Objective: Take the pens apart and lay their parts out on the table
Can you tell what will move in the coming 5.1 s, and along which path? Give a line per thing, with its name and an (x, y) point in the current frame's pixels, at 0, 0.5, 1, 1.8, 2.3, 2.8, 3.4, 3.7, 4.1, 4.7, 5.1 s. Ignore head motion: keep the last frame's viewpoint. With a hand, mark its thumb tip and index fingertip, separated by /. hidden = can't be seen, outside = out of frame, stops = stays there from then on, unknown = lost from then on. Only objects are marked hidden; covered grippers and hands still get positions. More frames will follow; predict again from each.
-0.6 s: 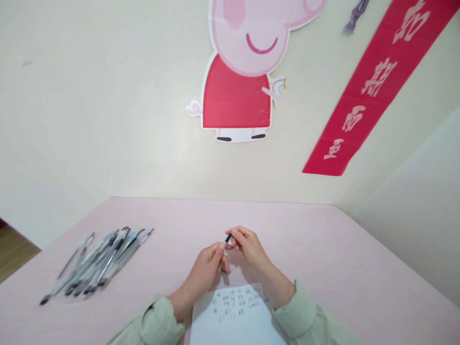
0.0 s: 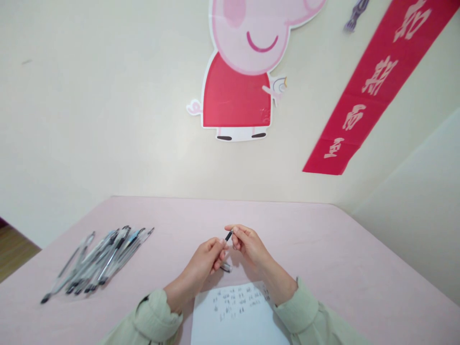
clear pen with black grip: (225, 243) (226, 243) (223, 245) (223, 249) (225, 260) (276, 226) stops
clear pen cap with black clip: (226, 267) (226, 267) (226, 267) (226, 267) (226, 267) (226, 267) (225, 262) (224, 257) (224, 248) (288, 224) (281, 223)
pen refill with dark tip: hidden hidden hidden (249, 246) (223, 271) (267, 246) (297, 228) (281, 220) stops
left hand: (226, 237)/(227, 250) (227, 238)/(228, 251) (225, 238)/(229, 248) (227, 240)/(224, 242) (232, 246)/(231, 249) (221, 246)/(224, 246) (217, 264)/(223, 261) (221, 258)/(222, 258) (224, 251)/(223, 252) (223, 244)/(225, 246) (208, 245)/(211, 247)
right hand: (233, 228)/(225, 230) (234, 227)/(227, 229) (243, 222)/(241, 221) (255, 217)/(257, 220) (223, 238)/(223, 240) (270, 215)/(269, 217) (303, 231)/(300, 229) (287, 225)/(284, 224) (255, 232)/(250, 228) (283, 221)/(283, 224) (285, 221)/(284, 220)

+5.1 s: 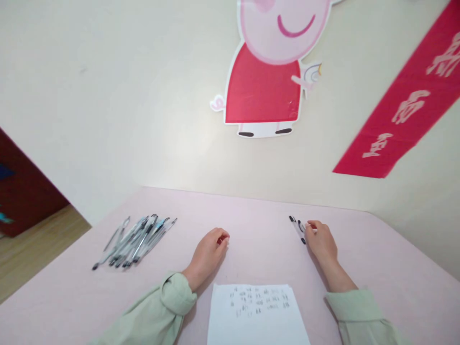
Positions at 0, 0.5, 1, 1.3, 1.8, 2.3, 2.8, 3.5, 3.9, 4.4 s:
clear ballpoint pen barrel: hidden (168, 232) (243, 231) (249, 226) (245, 231) (244, 232) (242, 230) (242, 231) (242, 230) (237, 231)
left hand: (225, 240)/(228, 242) (166, 234)/(165, 234) (237, 237)/(238, 238) (234, 239)/(232, 239) (235, 238)/(232, 246) (235, 240)/(231, 247) (230, 229)/(230, 246) (232, 229)/(233, 245) (233, 231)/(235, 243) (234, 234)/(233, 242)
right hand: (307, 224)/(306, 222) (298, 221)/(293, 218) (246, 224)/(242, 228) (264, 219)/(259, 222) (257, 220)/(253, 225) (257, 221)/(253, 226) (256, 222)/(250, 225) (256, 221)/(251, 225) (256, 221)/(251, 224) (260, 219)/(255, 222)

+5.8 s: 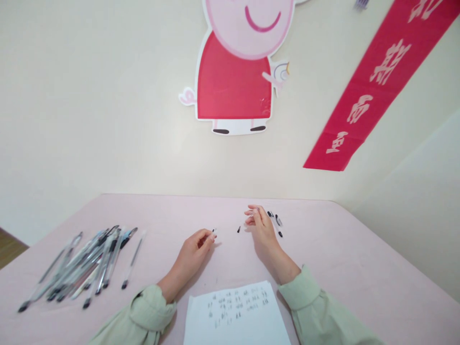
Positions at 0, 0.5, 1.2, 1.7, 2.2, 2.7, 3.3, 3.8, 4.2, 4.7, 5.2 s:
clear ballpoint pen barrel: (210, 235) (210, 235) (210, 235) (212, 236) (214, 227) (242, 211) stops
thin black ink refill: (213, 230) (214, 231) (215, 229) (222, 234) (252, 217) (248, 216) stops
small black pen plug: (239, 230) (239, 229) (244, 214) stops
clear ballpoint pen barrel: (134, 261) (134, 261) (134, 261) (134, 261) (134, 261) (134, 261) (134, 261) (157, 247) (225, 229) (220, 245) (225, 245)
left hand: (215, 236)/(214, 245) (216, 237)/(216, 244) (217, 235)/(218, 242) (216, 234)/(217, 243) (217, 228)/(219, 229) (243, 218)/(241, 214) (217, 232)/(220, 232) (153, 253)/(159, 246) (227, 228)/(227, 233) (228, 228)/(224, 245) (229, 229)/(231, 246)
right hand: (254, 212)/(249, 209) (241, 229)/(241, 218) (241, 218)/(236, 213) (227, 220)/(224, 224) (256, 211)/(250, 210) (251, 214)/(245, 211) (254, 215)/(248, 212) (251, 209)/(246, 206) (225, 219)/(218, 226) (226, 220)/(218, 233) (234, 212)/(226, 224)

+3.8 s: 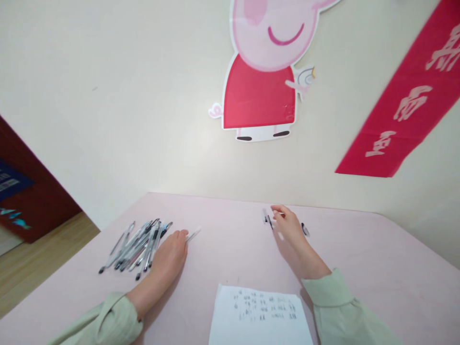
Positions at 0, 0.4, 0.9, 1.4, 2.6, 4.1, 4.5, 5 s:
clear ballpoint pen barrel: (188, 239) (248, 229) (243, 244) (248, 244) (236, 221) stops
left hand: (186, 243)/(190, 238) (249, 229)/(249, 233) (251, 229)/(247, 245) (251, 230)/(253, 247) (234, 216)/(235, 218) stops
right hand: (274, 213)/(269, 210) (247, 220)/(241, 226) (248, 221)/(241, 233) (256, 214)/(249, 225) (240, 231)/(239, 239) (246, 222)/(248, 229) stops

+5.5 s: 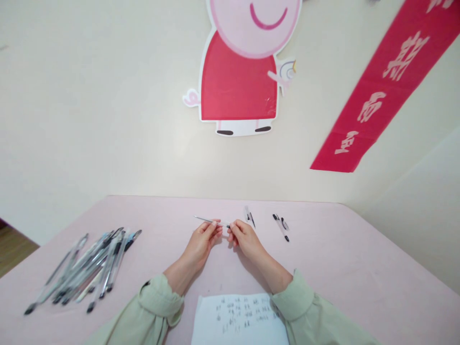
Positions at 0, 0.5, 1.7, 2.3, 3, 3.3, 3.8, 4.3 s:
clear ballpoint pen barrel: (215, 223) (214, 223) (210, 221) (197, 214) (224, 228) (225, 229) (224, 220) (225, 217)
thin black ink refill: (208, 220) (208, 220) (207, 219) (216, 225) (231, 218) (227, 216) stops
left hand: (217, 222)/(218, 222) (217, 221)/(218, 222) (215, 220)/(215, 221) (204, 216)/(207, 218) (224, 240)/(224, 227) (226, 241)/(231, 227) (223, 225)/(228, 216) (220, 224)/(224, 216)
right hand: (229, 224)/(230, 232) (227, 227)/(230, 229) (230, 229)/(232, 228) (228, 230)/(229, 233) (237, 232)/(232, 228) (236, 234)/(225, 227) (233, 228)/(224, 218) (234, 229)/(225, 220)

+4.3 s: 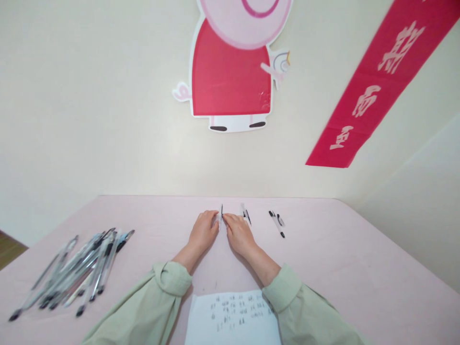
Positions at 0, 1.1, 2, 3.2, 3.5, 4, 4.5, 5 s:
clear ballpoint pen with black end: hidden (110, 251) (215, 234) (214, 243) (214, 246) (205, 249) (201, 229) (201, 228)
left hand: (216, 222)/(219, 214) (119, 254)/(109, 259) (215, 239)/(219, 244) (220, 233)/(211, 258) (219, 233)/(211, 261) (212, 233)/(217, 240) (196, 221)/(198, 223) (205, 226)/(210, 226)
right hand: (230, 226)/(220, 218) (231, 228)/(224, 222) (220, 222)/(214, 230) (218, 225)/(214, 242) (219, 224)/(216, 242) (220, 231)/(221, 239) (219, 229)/(216, 240) (219, 223)/(221, 238)

